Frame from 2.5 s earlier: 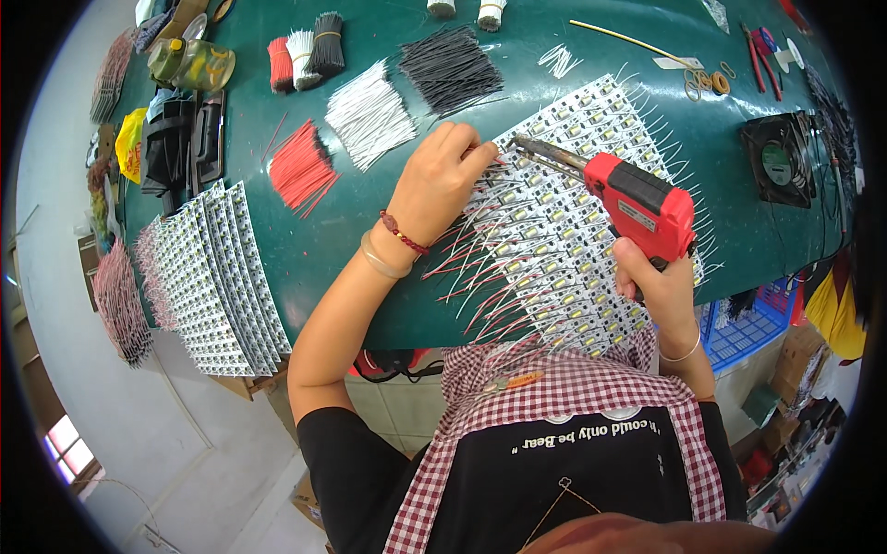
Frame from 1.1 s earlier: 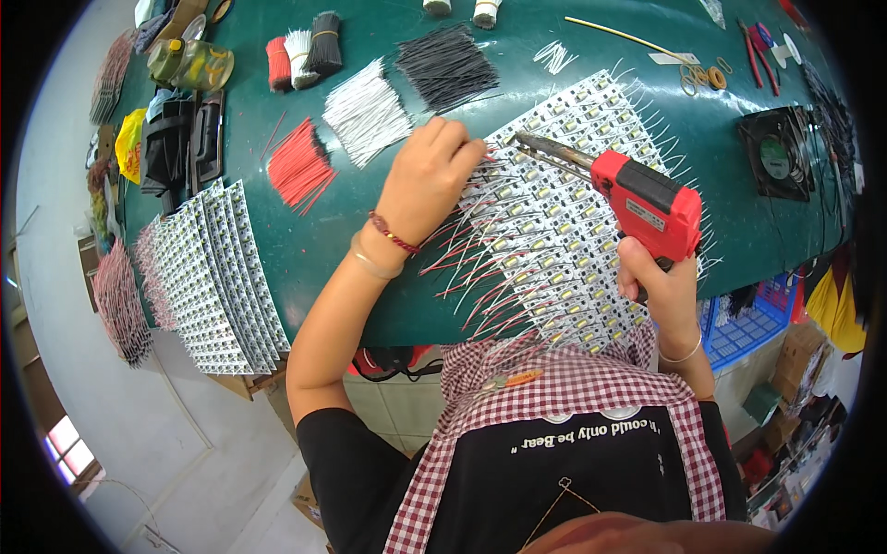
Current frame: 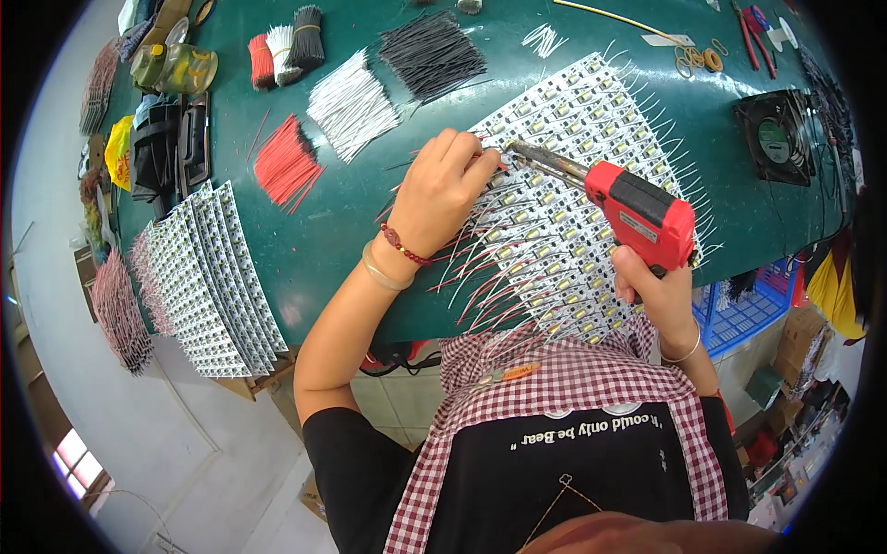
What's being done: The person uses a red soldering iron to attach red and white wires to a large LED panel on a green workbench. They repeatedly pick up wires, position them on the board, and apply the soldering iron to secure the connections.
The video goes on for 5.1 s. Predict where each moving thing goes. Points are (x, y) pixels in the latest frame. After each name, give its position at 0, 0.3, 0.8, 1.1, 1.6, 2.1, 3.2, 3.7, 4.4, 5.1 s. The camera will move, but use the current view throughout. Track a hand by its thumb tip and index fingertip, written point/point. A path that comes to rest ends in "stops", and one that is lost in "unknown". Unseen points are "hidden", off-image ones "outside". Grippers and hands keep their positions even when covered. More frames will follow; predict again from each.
red soldering iron gun: (631, 208) (641, 207) (645, 206) (665, 210) (660, 228) (645, 236) (665, 260) (655, 266) (672, 271) (672, 278)
small bunch of red wires: (500, 168) (501, 167) (501, 166) (502, 165) (515, 178) (515, 179) (529, 197) (529, 198) (530, 198) (542, 214)
left hand: (475, 172)/(492, 156) (477, 172)/(493, 155) (477, 171)/(494, 156) (479, 170)/(494, 156) (489, 188)/(509, 170) (492, 190)/(509, 171) (506, 210)/(522, 191) (506, 207)/(522, 190) (510, 208)/(524, 192) (517, 226)/(536, 207)
right hand: (611, 252)/(615, 235) (623, 246)/(622, 255) (620, 254)/(622, 241) (644, 252)/(633, 248) (641, 269)/(631, 254) (624, 277)/(621, 272) (641, 298)/(634, 292) (630, 303)/(624, 296) (643, 307)/(635, 293) (654, 315)/(641, 302)

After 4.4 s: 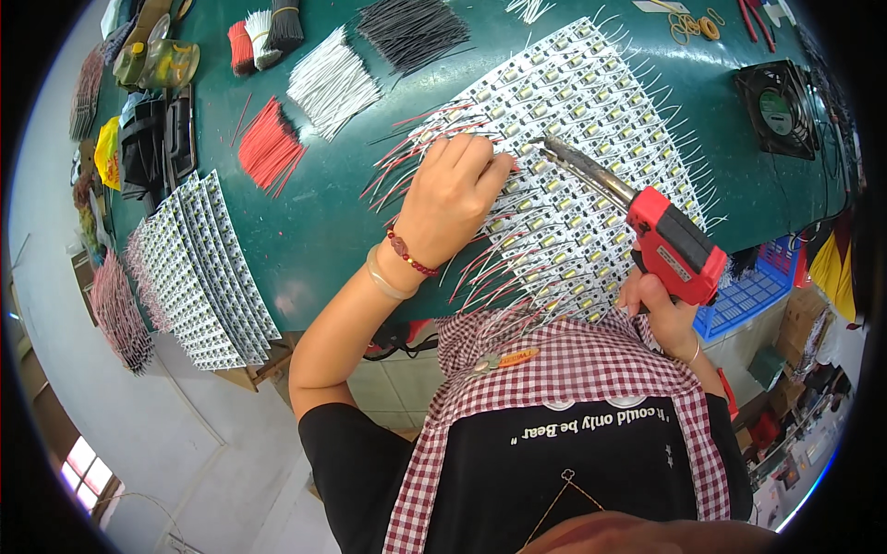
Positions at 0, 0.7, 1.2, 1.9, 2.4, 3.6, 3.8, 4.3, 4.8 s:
red soldering iron gun: (668, 240) (669, 248) (653, 260) (655, 264) (669, 265) (658, 278) (647, 276) (649, 275) (674, 274)
small bunch of red wires: (514, 166) (527, 182) (528, 184) (528, 185) (529, 188) (538, 196) stops
left hand: (494, 178)/(508, 160) (502, 196)/(520, 176) (507, 200)/(524, 178) (509, 199)/(518, 181) (504, 201)/(519, 182) (523, 208)/(532, 195) (519, 210)/(530, 194) stops
right hand: (639, 278)/(631, 263) (652, 286)/(637, 274) (636, 291)/(630, 311) (630, 293)/(629, 311) (641, 301)/(633, 267) (627, 314)/(623, 311) (625, 308)/(623, 315) (627, 308)/(622, 309) (648, 309)/(639, 266)

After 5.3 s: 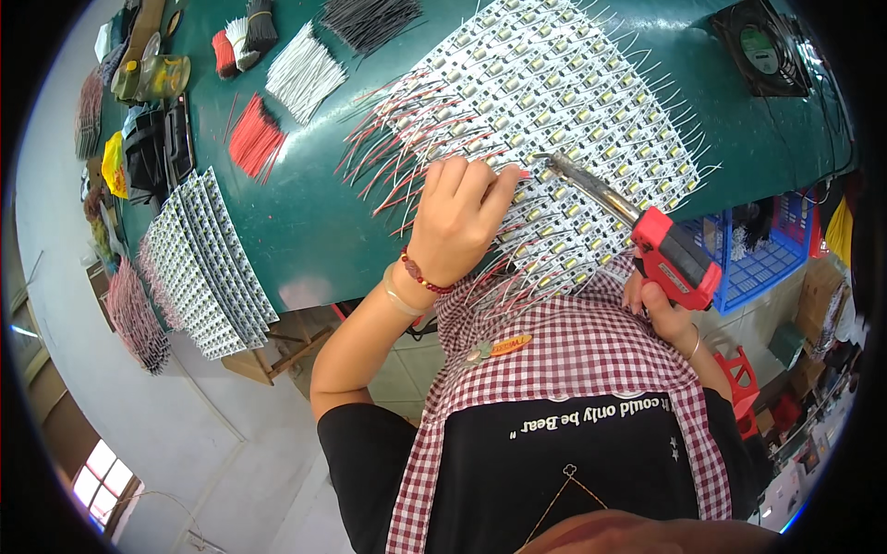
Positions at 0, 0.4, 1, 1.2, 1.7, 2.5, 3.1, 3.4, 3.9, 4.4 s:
red soldering iron gun: (668, 251) (655, 254) (659, 254) (655, 255) (648, 255) (666, 259) (657, 266) (664, 268) (664, 268) (662, 277)
small bunch of red wires: (523, 173) (522, 174) (522, 174) (521, 174) (522, 174) (530, 185) (531, 185) (530, 185) (530, 188) (541, 198)
left hand: (494, 194)/(515, 169) (498, 191)/(515, 172) (505, 189)/(517, 170) (503, 190)/(512, 173) (501, 190)/(516, 172) (506, 197)/(518, 182) (511, 201)/(523, 187) (515, 200)/(524, 188) (510, 203)/(519, 188) (524, 216)/(528, 201)
right hand: (642, 288)/(629, 255) (629, 290)/(623, 283) (628, 291)/(622, 285) (630, 289)/(625, 290) (620, 290)/(620, 287) (637, 295)/(626, 264) (627, 301)/(625, 298) (626, 303)/(626, 299) (631, 303)/(628, 300) (632, 307)/(631, 304)

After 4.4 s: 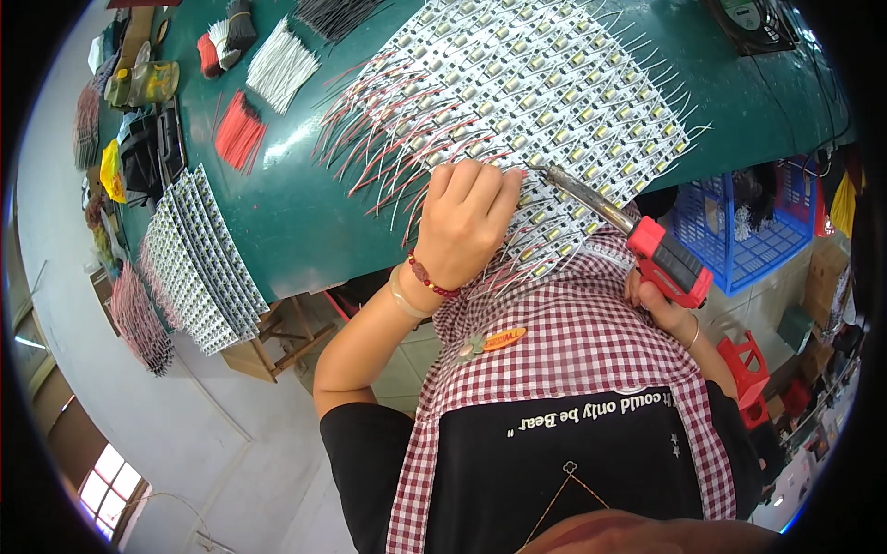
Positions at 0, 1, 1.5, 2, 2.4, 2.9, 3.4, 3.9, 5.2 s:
red soldering iron gun: (663, 255) (651, 253) (661, 256) (675, 261) (663, 267) (666, 269) (669, 270) (676, 266) (670, 276)
small bunch of red wires: (524, 172) (523, 170) (522, 169) (534, 188) (533, 185) (530, 184) (531, 182) (505, 188) (541, 192)
left hand: (507, 192)/(511, 175) (501, 187)/(518, 172) (504, 186)/(516, 174) (505, 206)/(525, 189) (508, 201)/(527, 185) (508, 199)/(526, 185) (517, 200)/(518, 187) (478, 205)/(495, 187) (520, 210)/(537, 191)
right hand: (632, 288)/(630, 285) (624, 290)/(626, 282) (628, 290)/(627, 284) (642, 295)/(637, 294) (632, 300)/(632, 292) (631, 303)/(631, 293) (633, 304)/(633, 296) (643, 298)/(638, 297) (635, 310)/(636, 299)

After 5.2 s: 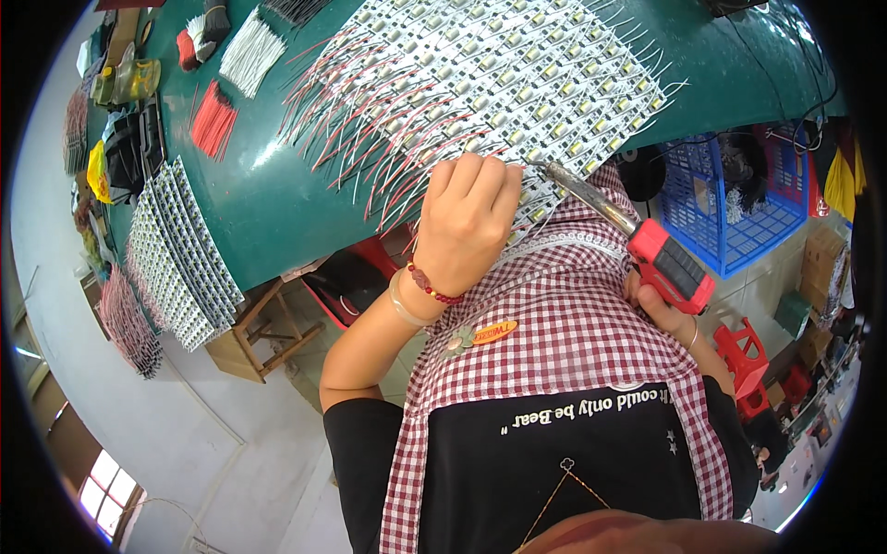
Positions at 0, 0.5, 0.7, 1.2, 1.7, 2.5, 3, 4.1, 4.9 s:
red soldering iron gun: (664, 259) (670, 259) (672, 255) (674, 260) (664, 259) (657, 259) (673, 254) (702, 189) (697, 209)
small bunch of red wires: (523, 168) (521, 165) (522, 163) (532, 183) (533, 174) (527, 171) (524, 169) hidden hidden
left hand: (501, 188)/(518, 167) (500, 186)/(515, 167) (500, 185)/(515, 165) (502, 203)/(522, 184) (505, 195)/(526, 179) (500, 189)/(520, 175) (502, 188)/(519, 174) (239, 123)/(235, 127) (370, 143)/(373, 135)
right hand: (628, 295)/(629, 284) (633, 297)/(632, 295) (635, 294)/(632, 295) (642, 295)/(634, 296) (632, 292)/(630, 291) (625, 295)/(626, 286) (640, 288)/(631, 283) (689, 226)/(667, 182) (682, 254)/(657, 199)

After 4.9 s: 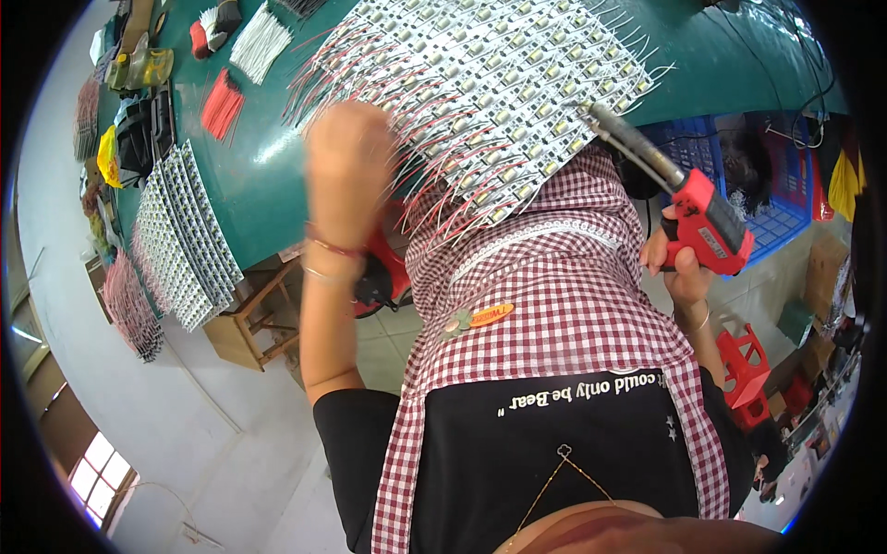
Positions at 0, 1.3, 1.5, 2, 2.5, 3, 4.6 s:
red soldering iron gun: (704, 212) (653, 254) (663, 256) (712, 212) (773, 147) (789, 165) (770, 120)
large LED panel with wires: (488, 69) (488, 69) (488, 69) (473, 58) (488, 66) stops
left hand: (375, 132)/(378, 124) (511, 186)/(525, 179) (510, 186)/(523, 179) (508, 192)/(518, 182) (450, 27)/(446, 22) outside outside
right hand: (687, 257)/(664, 200) (627, 286)/(628, 279) (628, 285)/(630, 281) (701, 249)/(672, 208) (767, 177)/(731, 138) (780, 193)/(749, 150) (766, 155)/(730, 120)

